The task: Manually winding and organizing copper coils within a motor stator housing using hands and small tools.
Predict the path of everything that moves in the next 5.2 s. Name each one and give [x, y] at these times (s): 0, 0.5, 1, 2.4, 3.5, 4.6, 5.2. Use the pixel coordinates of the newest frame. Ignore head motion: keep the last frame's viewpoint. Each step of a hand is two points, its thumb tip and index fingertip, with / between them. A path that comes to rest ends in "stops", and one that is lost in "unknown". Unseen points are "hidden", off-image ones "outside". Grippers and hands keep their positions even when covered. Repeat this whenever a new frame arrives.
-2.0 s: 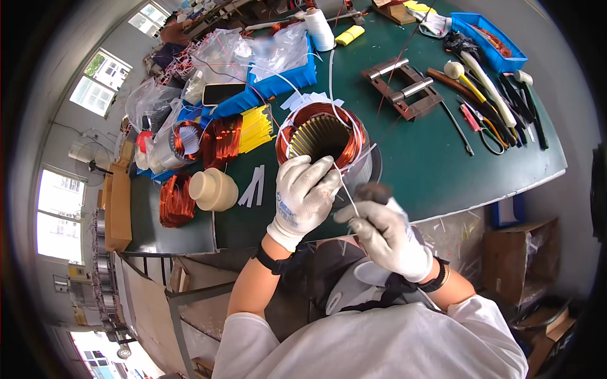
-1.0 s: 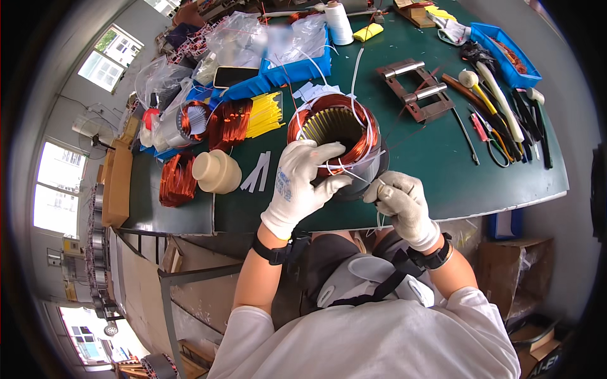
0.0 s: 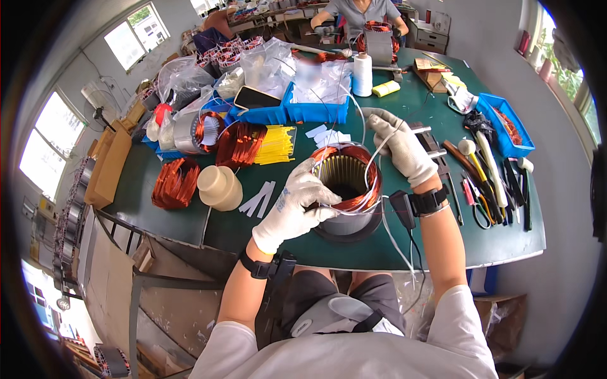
white binding cord: [387, 227] [392, 217] [389, 221] [365, 219] [359, 239] [366, 239] [357, 241]
dark brown handled lacing tool: hidden hidden [393, 158] [394, 177] [409, 218] hidden hidden
left hand: [333, 215]/[333, 204] [336, 213]/[335, 202] [338, 210]/[344, 178] [339, 210]/[349, 203] [341, 210]/[350, 210] stops
right hand: [373, 123]/[366, 124] [394, 168]/[390, 162] [372, 195]/[373, 187] [364, 204]/[365, 192] [390, 238]/[390, 211] [366, 215]/[353, 189] [372, 236]/[372, 222]

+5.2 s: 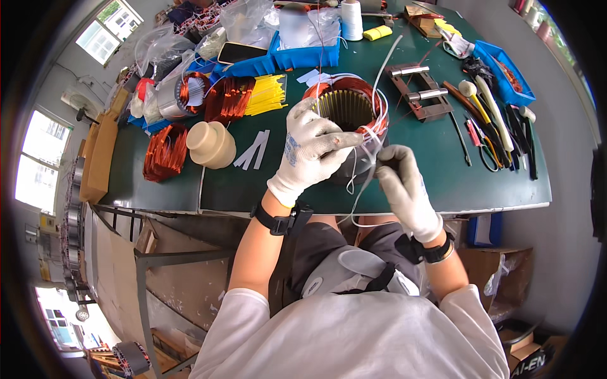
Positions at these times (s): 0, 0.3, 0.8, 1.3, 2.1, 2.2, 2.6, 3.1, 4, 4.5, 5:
white binding cord: [365, 180] [404, 178] [386, 208] [366, 181] [366, 199] [365, 201] [362, 208] stops
left hand: [347, 144]/[358, 142] [346, 147]/[360, 144] [346, 146]/[359, 144] [346, 147]/[357, 146] [343, 160]/[338, 120] [330, 161]/[319, 128] [324, 150]/[324, 144] [333, 147]/[332, 143] [325, 147]/[329, 139] [323, 150]/[326, 140] [344, 146]/[349, 130]
right hand: [381, 173]/[380, 158] [442, 246]/[439, 238] [439, 280]/[443, 276] [378, 199]/[366, 192] [362, 177]/[353, 181] [362, 176]/[353, 179] [360, 175]/[351, 177] [357, 176]/[347, 179] [360, 179]/[349, 182] stops

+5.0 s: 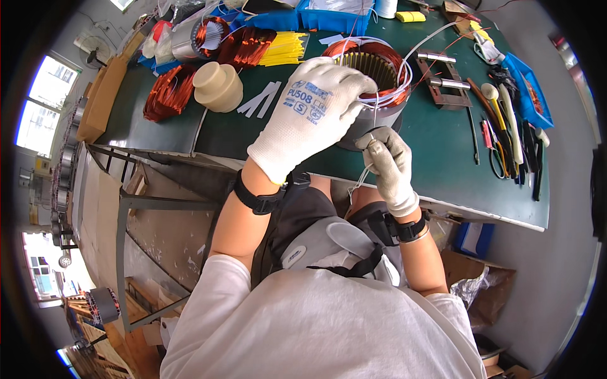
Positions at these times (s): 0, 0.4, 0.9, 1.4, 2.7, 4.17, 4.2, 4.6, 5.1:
white binding cord: [364, 174] [366, 173] [367, 173] [372, 133] [371, 128] stops
left hand: [358, 104]/[367, 88] [357, 100]/[356, 95] [361, 102]/[371, 95] [347, 114]/[349, 101] [337, 103]/[347, 100] [344, 100]/[346, 92] [345, 101]/[347, 93] [342, 107]/[348, 101] [337, 103]/[349, 97]

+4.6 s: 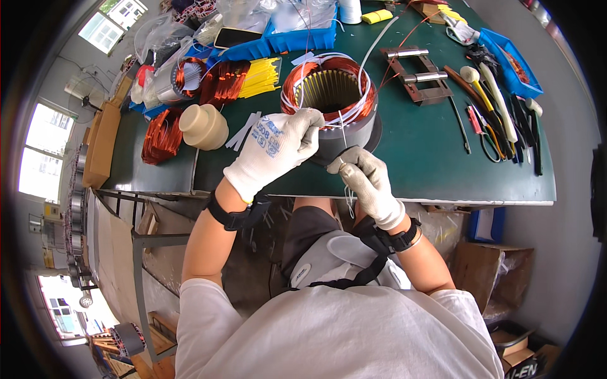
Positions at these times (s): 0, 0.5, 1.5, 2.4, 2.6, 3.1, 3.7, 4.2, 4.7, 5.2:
white binding cord: [344, 140] [344, 140] [351, 143] [352, 140] [353, 140] [352, 141] [351, 170] [346, 161] [337, 175] [338, 169]
dark brown handled lacing tool: hidden hidden hidden hidden hidden hidden [396, 123] [403, 114] [373, 120] [377, 107]
left hand: [313, 130]/[317, 123] [307, 127]/[317, 119] [299, 122]/[302, 117] [339, 129]/[347, 112] [338, 129]/[348, 115] [336, 133]/[345, 124] [339, 123]/[345, 99] [342, 126]/[339, 81] [338, 133]/[329, 70] [334, 131]/[321, 66]
right hand: [344, 167]/[332, 169] [343, 168]/[331, 170] [352, 164]/[340, 167] [369, 161]/[354, 166] [370, 159]/[356, 165] [373, 157]/[358, 164] [356, 136]/[363, 125] [359, 120]/[370, 104] [344, 134]/[333, 122] [352, 135]/[346, 124]

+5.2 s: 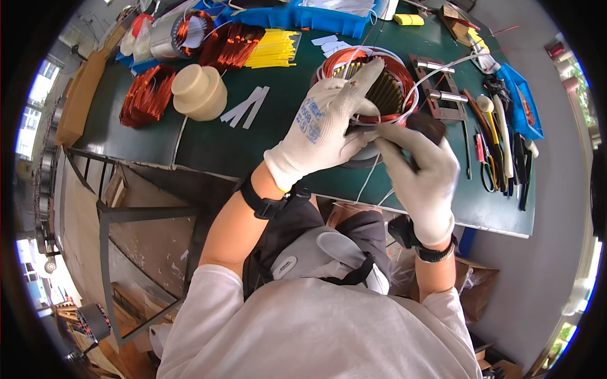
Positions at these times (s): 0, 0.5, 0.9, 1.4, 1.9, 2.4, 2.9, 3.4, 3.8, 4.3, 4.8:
motor stator with copper windings: [372, 97] [374, 102] [359, 101] [352, 101] [375, 97] [376, 98] [373, 97] [384, 97] [388, 103] [374, 95] [372, 97]
white binding cord: [368, 180] [371, 170] [366, 181] [367, 176] [371, 172] [372, 173] [371, 171] [389, 190] [369, 174] stops
dark brown handled lacing tool: [426, 127] [430, 137] [429, 91] [429, 90] [431, 102] [427, 118] [426, 118] [426, 114] [430, 155] [415, 105] [416, 73]
left hand: [364, 134]/[381, 63] [361, 129]/[378, 114] [373, 127]/[282, 68] [376, 126]/[263, 90] [372, 127]/[382, 89] [374, 137]/[385, 133] [368, 133]/[377, 129] [359, 128]/[369, 124] [358, 129]/[369, 126] [353, 130]/[369, 128] [361, 136]/[374, 132]
right hand: [390, 147]/[388, 134] [395, 146]/[393, 133] [403, 122]/[394, 112] [410, 112]/[403, 106] [402, 123]/[399, 116] [395, 130]/[397, 121] [395, 133]/[392, 126] [388, 139]/[385, 122] [406, 171]/[404, 141] [399, 134]/[393, 116] [399, 147]/[384, 81]

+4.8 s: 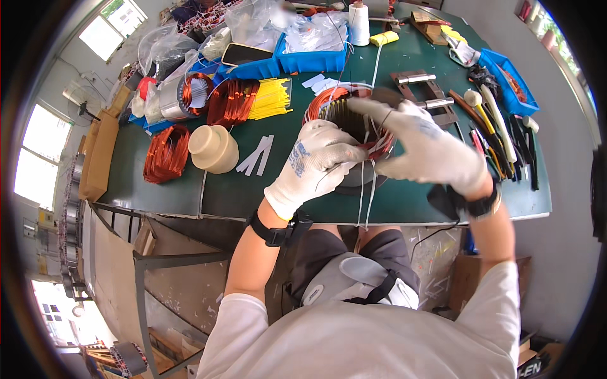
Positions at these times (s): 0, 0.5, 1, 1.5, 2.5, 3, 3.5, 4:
motor stator with copper windings: [351, 131] [353, 132] [359, 130] [359, 130] [355, 140] [365, 137] [365, 125] [350, 118]
white binding cord: [362, 194] [366, 213] [401, 233] [371, 192] [364, 180] [385, 177] [388, 193] hidden
dark brown handled lacing tool: [385, 98] [412, 168] [400, 184] [387, 199] hidden hidden [443, 163] [406, 175]
left hand: [353, 165]/[363, 159] [351, 162]/[360, 159] [348, 165]/[362, 160] [351, 161]/[365, 158] [352, 225]/[317, 214] [365, 169]/[375, 147] [360, 169]/[362, 160] [360, 177]/[376, 164]
right hand: [386, 167]/[361, 112] [395, 189]/[392, 175] [445, 335]/[449, 327] [366, 223]/[361, 213] [363, 203]/[352, 208] [422, 184]/[403, 196] [424, 185]/[414, 156] [392, 198]/[376, 179]

